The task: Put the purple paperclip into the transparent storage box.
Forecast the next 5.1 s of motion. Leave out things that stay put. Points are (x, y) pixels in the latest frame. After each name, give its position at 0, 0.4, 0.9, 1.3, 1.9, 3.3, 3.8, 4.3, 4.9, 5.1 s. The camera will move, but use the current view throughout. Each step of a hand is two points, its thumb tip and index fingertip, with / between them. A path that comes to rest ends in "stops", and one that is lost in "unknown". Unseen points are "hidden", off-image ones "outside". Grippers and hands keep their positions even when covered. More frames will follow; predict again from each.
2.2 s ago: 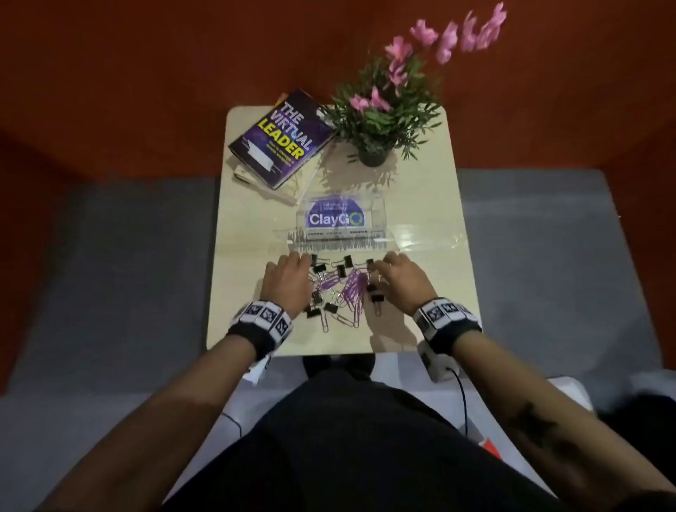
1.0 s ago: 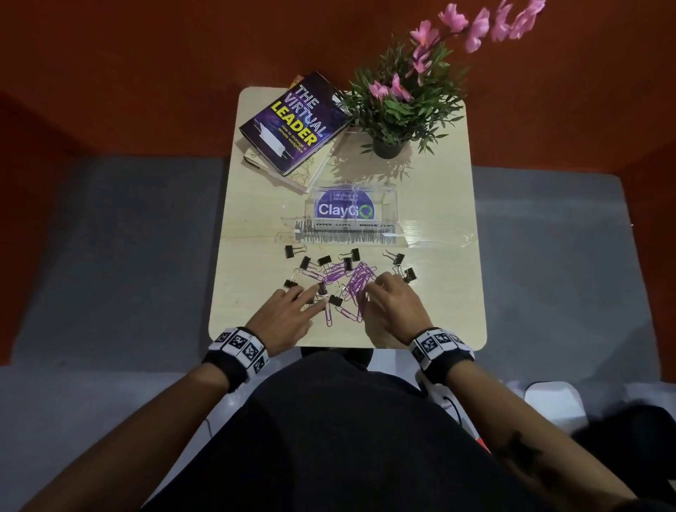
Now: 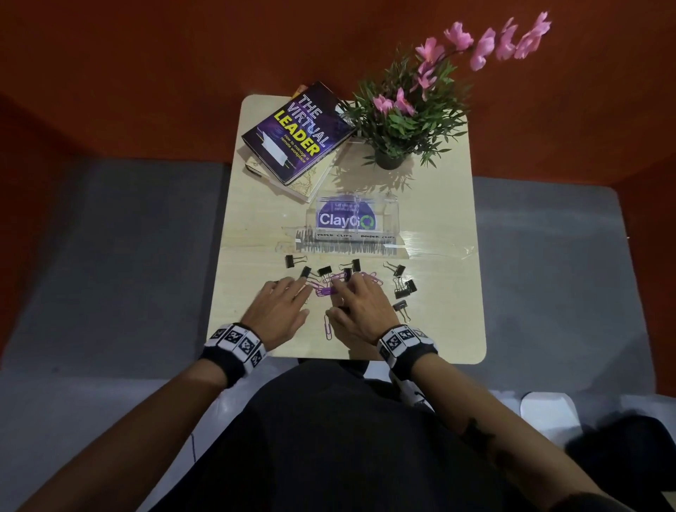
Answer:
bunch of purple paperclips: (361, 290) (361, 290) (362, 290) (358, 295) (348, 291) (335, 219) stops
black binder clip: (344, 311) (344, 311) (344, 311) (344, 311) (344, 311) (344, 311) (344, 311) (334, 328) stops
black binder clip: (324, 270) (335, 272) (309, 274) (309, 274) (309, 274) (309, 274) (309, 274) (309, 274) hidden hidden
left hand: (305, 313)/(306, 290) (320, 303)/(332, 273) (298, 305)/(310, 277) (329, 321)/(328, 296) (321, 307)/(329, 298) (319, 272)/(324, 268) (322, 322)/(334, 304) (310, 348)/(330, 325) (334, 304)/(352, 281) (338, 302)/(344, 281)
right hand: (331, 309)/(336, 284) (338, 314)/(340, 296) (366, 313)/(365, 289) (366, 322)/(357, 287) (360, 300)/(359, 291) (373, 252)/(364, 255) (359, 283)/(351, 266) (367, 307)/(361, 290) (368, 298)/(365, 285) (366, 294)/(367, 281)

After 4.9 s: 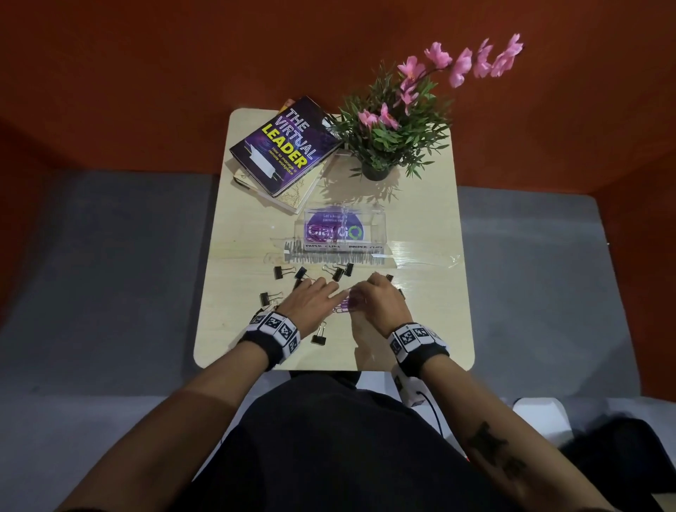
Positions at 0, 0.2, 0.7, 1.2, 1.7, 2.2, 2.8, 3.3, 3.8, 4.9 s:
left hand: (323, 315)/(340, 292) (327, 313)/(333, 292) (317, 303)/(321, 302) (318, 229)/(320, 222) (312, 248)/(316, 244) (327, 295)/(343, 286) (318, 299)/(313, 298) (310, 275)/(304, 279) (324, 221)/(323, 222) unknown
right hand: (357, 308)/(354, 295) (354, 304)/(355, 291) (347, 305)/(345, 303) (358, 267)/(357, 266) (349, 235)/(343, 237) (359, 309)/(363, 309) (344, 310)/(339, 305) (348, 302)/(347, 301) (337, 223)/(340, 221) unknown

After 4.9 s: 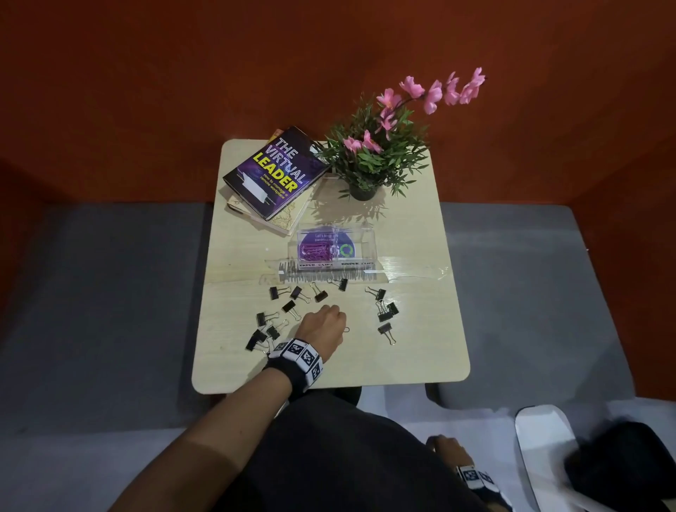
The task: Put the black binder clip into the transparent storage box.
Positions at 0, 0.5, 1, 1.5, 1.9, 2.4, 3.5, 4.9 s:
black binder clip: (392, 308) (392, 308) (392, 308) (390, 309) (346, 309) hidden hidden hidden
black binder clip: (384, 328) (384, 328) (384, 328) (385, 329) (349, 328) hidden hidden hidden
black binder clip: (251, 343) (258, 340) (265, 336) (272, 333) (311, 321) hidden hidden hidden

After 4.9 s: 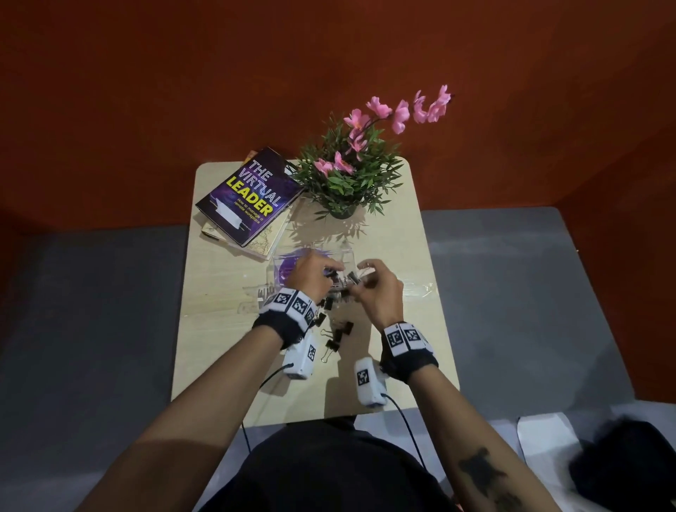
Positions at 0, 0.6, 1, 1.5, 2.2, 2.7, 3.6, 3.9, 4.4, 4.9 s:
black binder clip: hidden hidden hidden hidden (335, 336) (336, 337) (349, 321) (357, 305) (340, 269) (337, 270)
left hand: (327, 282)/(344, 269) (317, 379)/(287, 326) (310, 354)/(311, 305) (302, 338)/(304, 328) (320, 273)/(323, 270) (313, 370)/(295, 316) (315, 326)/(316, 322) (341, 269)/(339, 258) (322, 334)/(329, 326) (294, 382)/(310, 371)
right hand: (351, 289)/(357, 272) (344, 333)/(351, 310) (318, 346)/(313, 307) (336, 334)/(331, 329) (357, 274)/(356, 270) (335, 354)/(330, 301) (354, 330)/(351, 328) (364, 313)/(361, 305) (345, 276)/(340, 267) (417, 424)/(411, 431)

